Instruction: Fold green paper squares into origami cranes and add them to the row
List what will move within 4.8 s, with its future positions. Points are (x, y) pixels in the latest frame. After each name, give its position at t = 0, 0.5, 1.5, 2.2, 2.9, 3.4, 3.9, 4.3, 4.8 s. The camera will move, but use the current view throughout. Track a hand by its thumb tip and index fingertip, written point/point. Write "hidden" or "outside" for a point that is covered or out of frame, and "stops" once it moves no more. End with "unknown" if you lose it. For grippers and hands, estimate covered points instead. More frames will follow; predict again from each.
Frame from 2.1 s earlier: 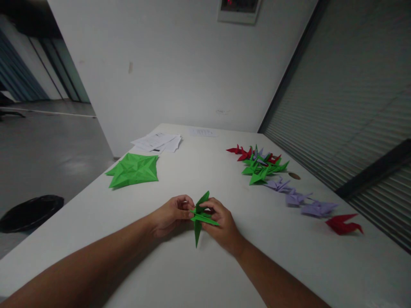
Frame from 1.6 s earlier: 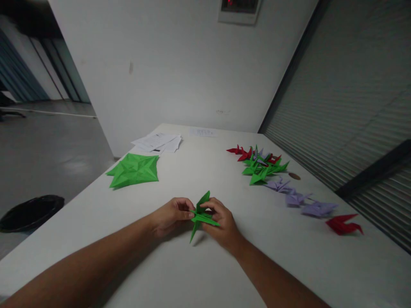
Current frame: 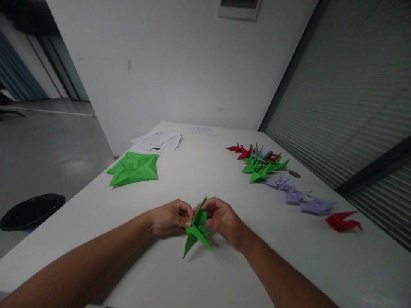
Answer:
green origami crane: (198, 228) (199, 230) (197, 211) (196, 202) (197, 203) (197, 204) (197, 204) (195, 204) (192, 214)
left hand: (192, 226)/(191, 220) (194, 227)/(193, 222) (194, 204)/(193, 202) (183, 201)/(183, 197) (181, 203)/(182, 201) (181, 197)/(182, 197) (179, 198)/(182, 198) (180, 200)/(183, 200) (179, 201)/(183, 202)
right hand: (208, 225)/(204, 211) (201, 215)/(207, 208) (206, 204)/(212, 198) (209, 206)/(210, 201) (210, 200)/(210, 203) (207, 206)/(214, 216) (206, 204)/(203, 189) (202, 205)/(195, 193) (199, 212)/(198, 213)

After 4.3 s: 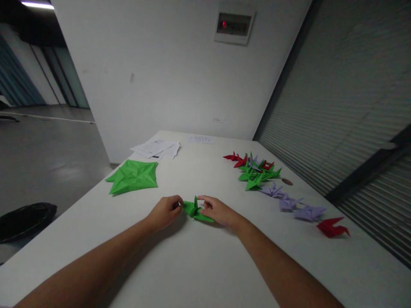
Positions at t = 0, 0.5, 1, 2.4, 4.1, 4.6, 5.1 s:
green origami crane: (195, 211) (192, 221) (232, 204) (266, 193) stops
creased green paper square: (134, 175) (134, 175) (134, 175) (134, 175) hidden (187, 188) (193, 201)
right hand: (201, 212)/(194, 201) (199, 219)/(197, 220) (238, 204)/(239, 206) (259, 198)/(259, 199) (225, 211)/(226, 216) (222, 199)/(221, 204) (205, 196)/(206, 193)

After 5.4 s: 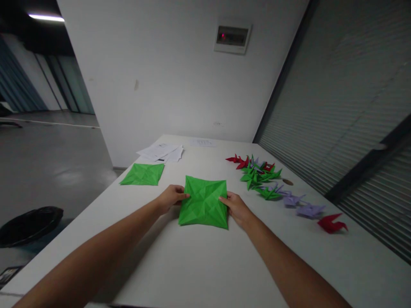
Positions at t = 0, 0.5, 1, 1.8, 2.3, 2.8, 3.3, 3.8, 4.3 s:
creased green paper square: (204, 201) (204, 203) (205, 202) (204, 201) (204, 202) (207, 206) (209, 207) stops
left hand: (192, 196)/(188, 196) (189, 198)/(183, 200) (190, 197)/(184, 196) (189, 197)/(180, 196) (189, 196)/(182, 196) (201, 222)/(205, 210) (198, 223)/(206, 215) (199, 227)/(206, 210) (201, 229)/(209, 213)
right hand: (218, 199)/(216, 195) (218, 202)/(218, 199) (219, 200)/(220, 201) (220, 199)/(222, 198) (218, 202)/(220, 200) (216, 206)/(219, 204) (218, 203)/(219, 200) (222, 199)/(219, 194) (225, 196)/(218, 192)

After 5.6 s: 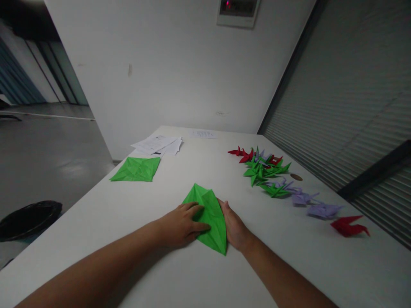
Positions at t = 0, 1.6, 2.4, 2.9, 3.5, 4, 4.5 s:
creased green paper square: (205, 215) (201, 213) (201, 211) (201, 211) (200, 211) (198, 211) (193, 215)
left hand: (199, 234)/(211, 227) (206, 256)/(214, 235) (207, 271)/(220, 244) (209, 270)/(222, 245) (207, 274)/(218, 240) (208, 272)/(207, 262) (194, 221)/(204, 217)
right hand: (225, 200)/(207, 196) (219, 199)/(208, 197) (218, 200)/(209, 195) (218, 198)/(206, 193) (213, 203)/(204, 195) (204, 215)/(197, 202) (198, 236)/(188, 214)

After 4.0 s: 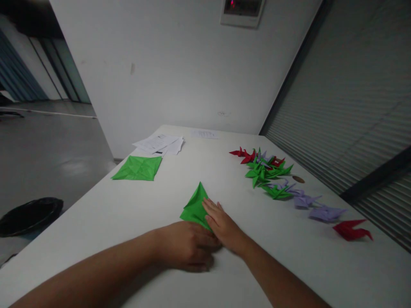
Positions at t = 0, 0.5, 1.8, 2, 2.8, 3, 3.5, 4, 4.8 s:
creased green paper square: (199, 211) (194, 215) (193, 217) (195, 219) (199, 217) stops
left hand: (209, 274)/(208, 264) (195, 222)/(205, 218) (184, 216)/(184, 202) (185, 219)/(190, 207) (191, 230)/(202, 214) (197, 233)/(205, 213) (199, 235)/(201, 210) (195, 228)/(190, 202) (186, 218)/(178, 196)
right hand: (205, 216)/(198, 203) (199, 236)/(189, 214) (217, 219)/(208, 214) (215, 220)/(209, 223) (217, 216)/(222, 212) (203, 226)/(205, 204) (197, 240)/(200, 210) (206, 228)/(214, 204) (216, 219)/(227, 200)

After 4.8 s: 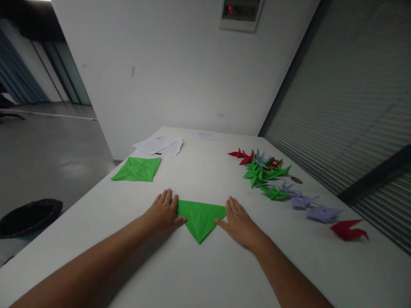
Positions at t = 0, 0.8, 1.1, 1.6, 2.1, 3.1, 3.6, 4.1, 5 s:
creased green paper square: (200, 218) (199, 219) (198, 224) (205, 212) (207, 211) (202, 203) (208, 211) (210, 209) (210, 212)
left hand: (185, 219)/(178, 197) (181, 201)/(183, 192) (178, 205)/(179, 207) (188, 238)/(192, 235) (186, 248)/(194, 233) (187, 237)/(193, 215) (182, 224)/(189, 218) (190, 225)/(198, 212) (188, 227)/(193, 212)
right hand: (215, 219)/(226, 201) (214, 223)/(209, 208) (213, 221)/(210, 214) (215, 217)/(212, 210) (220, 208)/(224, 197) (228, 202)/(233, 202) (223, 210)/(225, 202) (221, 212)/(221, 198) (231, 204)/(235, 201)

